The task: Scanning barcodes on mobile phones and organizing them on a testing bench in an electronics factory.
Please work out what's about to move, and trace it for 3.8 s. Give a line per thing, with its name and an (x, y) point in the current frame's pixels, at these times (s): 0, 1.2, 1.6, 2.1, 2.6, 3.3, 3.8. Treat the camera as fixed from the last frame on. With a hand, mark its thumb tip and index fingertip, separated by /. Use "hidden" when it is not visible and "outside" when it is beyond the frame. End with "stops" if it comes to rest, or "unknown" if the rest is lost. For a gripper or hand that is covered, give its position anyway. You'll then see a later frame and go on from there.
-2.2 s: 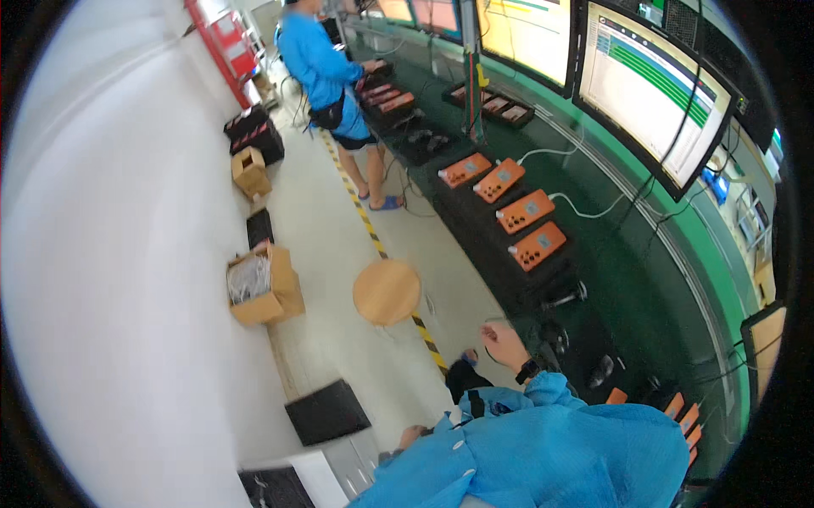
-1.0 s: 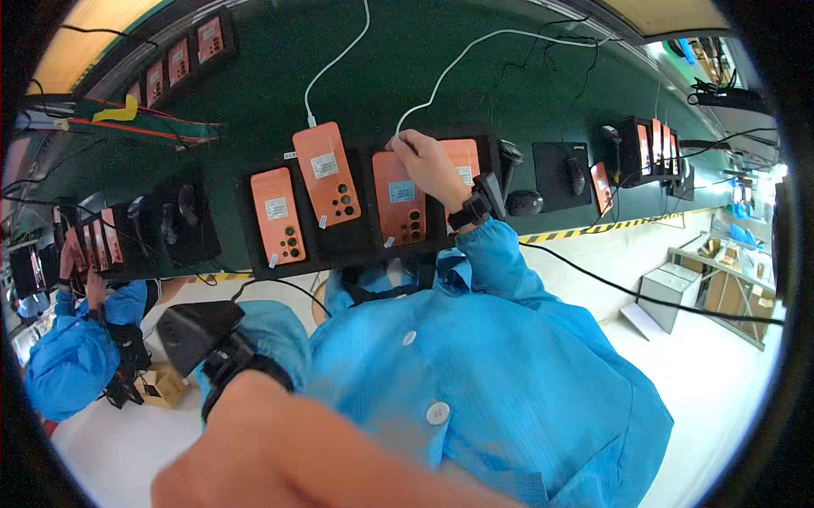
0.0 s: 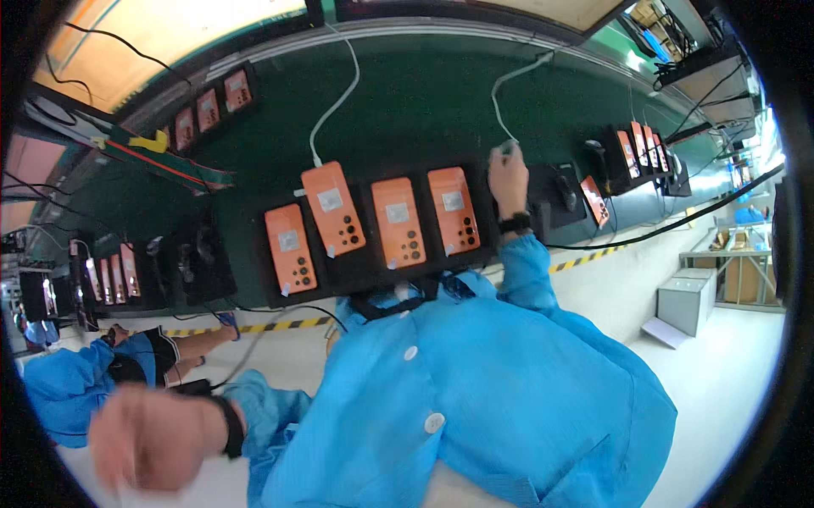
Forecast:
orange phone: (333, 208) (345, 205) (343, 207) (348, 233) (345, 232) (337, 243) (341, 240)
white USB cable: (345, 95) (345, 95) (345, 95) (366, 113) (374, 103) (365, 112) (372, 104)
white USB cable: (496, 89) (511, 107) stops
left hand: (120, 455)/(124, 448) (276, 229)/(271, 238) (275, 227)/(270, 237) (274, 228)/(267, 236) (273, 226)/(268, 234) (267, 238)/(254, 243) (270, 236)/(262, 243)
right hand: (495, 152)/(504, 149) (334, 166)/(337, 163) (337, 166)/(340, 164) (336, 188)/(345, 190) (335, 186)/(343, 188) (323, 195)/(329, 196) (329, 194)/(334, 195)

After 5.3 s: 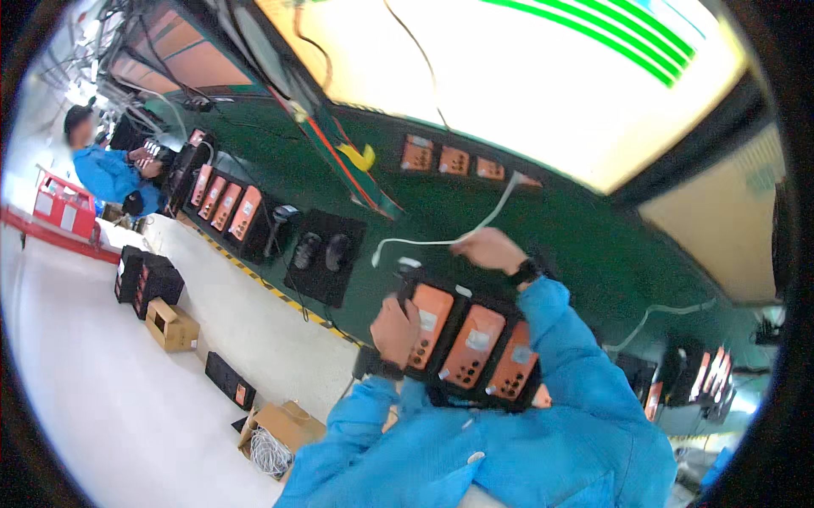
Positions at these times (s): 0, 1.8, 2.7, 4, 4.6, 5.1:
orange phone: (542, 396) (560, 372) (566, 379) stops
white USB cable: (458, 240) (496, 235) (409, 149) (642, 315) stops
black barcode scanner: (596, 374) (596, 374) (607, 405) (594, 405) (603, 360) (605, 363)
left hand: (408, 304)/(395, 301) (379, 320)/(367, 302) (430, 326)/(423, 322) (569, 363)/(581, 317) (537, 366)/(538, 352) (565, 375)/(564, 368)
right hand: (473, 241)/(465, 236) (564, 406)/(573, 387) (595, 410)/(593, 411) (584, 408)/(579, 410) (595, 348)/(600, 350) (624, 354)/(624, 347)

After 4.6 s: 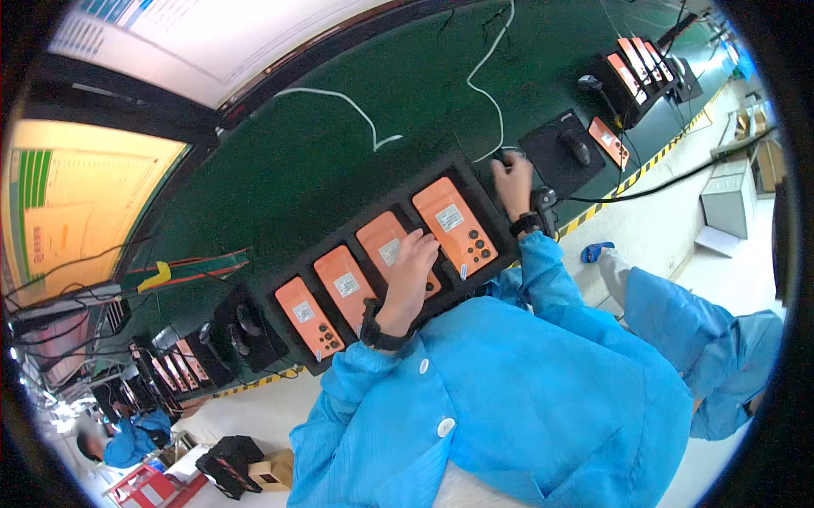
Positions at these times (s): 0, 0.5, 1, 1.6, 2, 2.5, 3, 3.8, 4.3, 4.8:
orange phone: (454, 226) (469, 222) (480, 234) (481, 245) (450, 213) (443, 206) stops
white USB cable: (348, 100) (348, 100) (348, 100) (348, 100) (348, 100) (358, 118) (291, 191) (290, 179) (285, 205) (292, 210)
white USB cable: (471, 81) (475, 70) (534, 133) (511, 132) (473, 98) stops
black barcode scanner: hidden hidden hidden hidden hidden (292, 282) (285, 304) (289, 336) (280, 323) (271, 310)
left hand: (427, 243)/(424, 229) (461, 222)/(460, 215) (476, 229)/(469, 209) (481, 241)/(474, 219) (403, 234)/(385, 214) (292, 327)/(292, 324) (307, 317)/(299, 308) (305, 347)/(305, 344) (306, 298)/(304, 293) (282, 295)/(280, 287)
right hand: (491, 162)/(501, 156) (503, 142)/(500, 137) (505, 202)/(502, 196) (489, 218)/(480, 209) (440, 166)/(436, 137) (352, 180)/(353, 172) (321, 297)/(295, 264) (312, 286)/(297, 261) (341, 326)/(344, 326) (307, 308)/(308, 313)

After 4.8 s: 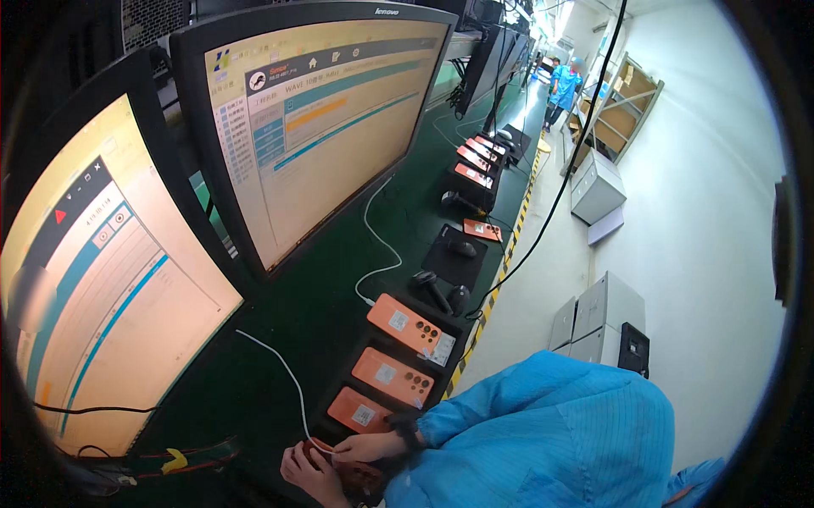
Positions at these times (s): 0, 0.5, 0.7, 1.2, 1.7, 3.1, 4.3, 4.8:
orange phone: (333, 460) (336, 465) (338, 475) (351, 475) (333, 484) (308, 467) stops
white USB cable: (290, 372) (319, 350) (305, 380) (295, 391) (299, 382) (248, 371) stops
white USB cable: hidden hidden hidden hidden hidden (525, 115) (488, 123) (479, 124)
left hand: (310, 450)/(303, 446) (328, 454)/(316, 450) (340, 470)/(326, 460) (350, 470)/(326, 461) (340, 474)/(330, 469) (339, 473)/(325, 488) (537, 317)/(534, 322) (538, 307)/(535, 313)
right hand: (332, 458)/(333, 465) (368, 431)/(358, 430) (327, 449)/(319, 446) (328, 477)/(323, 473) (323, 479)/(322, 471) (513, 278)/(500, 286) (461, 145)/(460, 145) (436, 145)/(430, 144)

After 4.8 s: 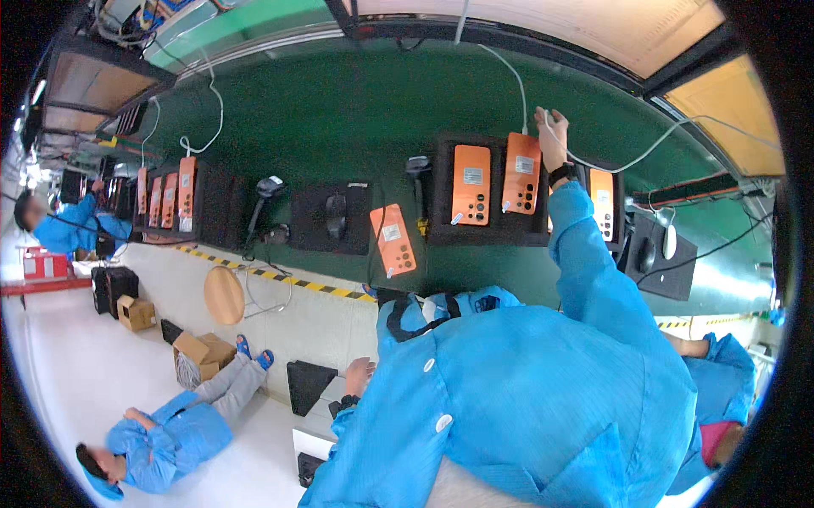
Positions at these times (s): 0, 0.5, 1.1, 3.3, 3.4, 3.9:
white USB cable: (515, 76) (534, 86) (494, 78) hidden hidden hidden
orange phone: (521, 173) (525, 175) (522, 191) hidden hidden hidden
left hand: (370, 360)/(370, 359) (361, 346)/(367, 345) (371, 349)/(377, 348) (145, 258)/(150, 256) (141, 251)/(146, 249) (152, 212)/(164, 210)
right hand: (542, 111)/(550, 108) (534, 114)/(538, 115) (519, 104)/(516, 103) (231, 206)/(247, 204) (230, 205)/(246, 204) (240, 216)/(247, 214)

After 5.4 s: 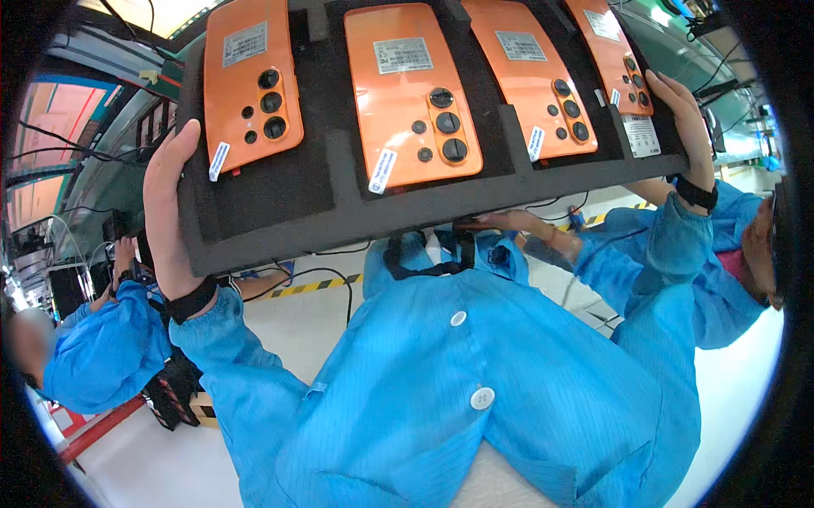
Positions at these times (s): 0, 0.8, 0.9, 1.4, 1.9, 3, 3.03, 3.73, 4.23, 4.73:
orange phone: (251, 83) (244, 78) (251, 83) (256, 132) (260, 129) (408, 140) stops
orange phone: (411, 95) (393, 93) (390, 103) (348, 151) (347, 153) (457, 148) stops
orange phone: (532, 76) (510, 72) (502, 78) (447, 130) (443, 135) (498, 140) stops
orange phone: (613, 53) (589, 47) (586, 58) (533, 98) (524, 108) (535, 121) stops
black foam tray: (458, 114) (439, 93) (441, 98) (404, 144) (403, 148) (480, 145) stops
left hand: (179, 146)/(193, 124) (188, 132)/(196, 117) (199, 130)/(207, 113) (228, 167)/(228, 159) (231, 159)/(228, 156) (395, 172)/(371, 158) (395, 173)/(370, 160) (379, 188)/(356, 193) (370, 192)/(350, 197) (378, 189)/(373, 197)
right hand: (653, 74)/(645, 73) (635, 82)/(624, 81) (626, 94)/(619, 90) (569, 135)/(566, 114) (549, 147)/(549, 128) (546, 144)/(552, 132) (544, 147)/(551, 133) (539, 150)/(544, 128) (537, 151)/(539, 127) (533, 147)/(537, 125)

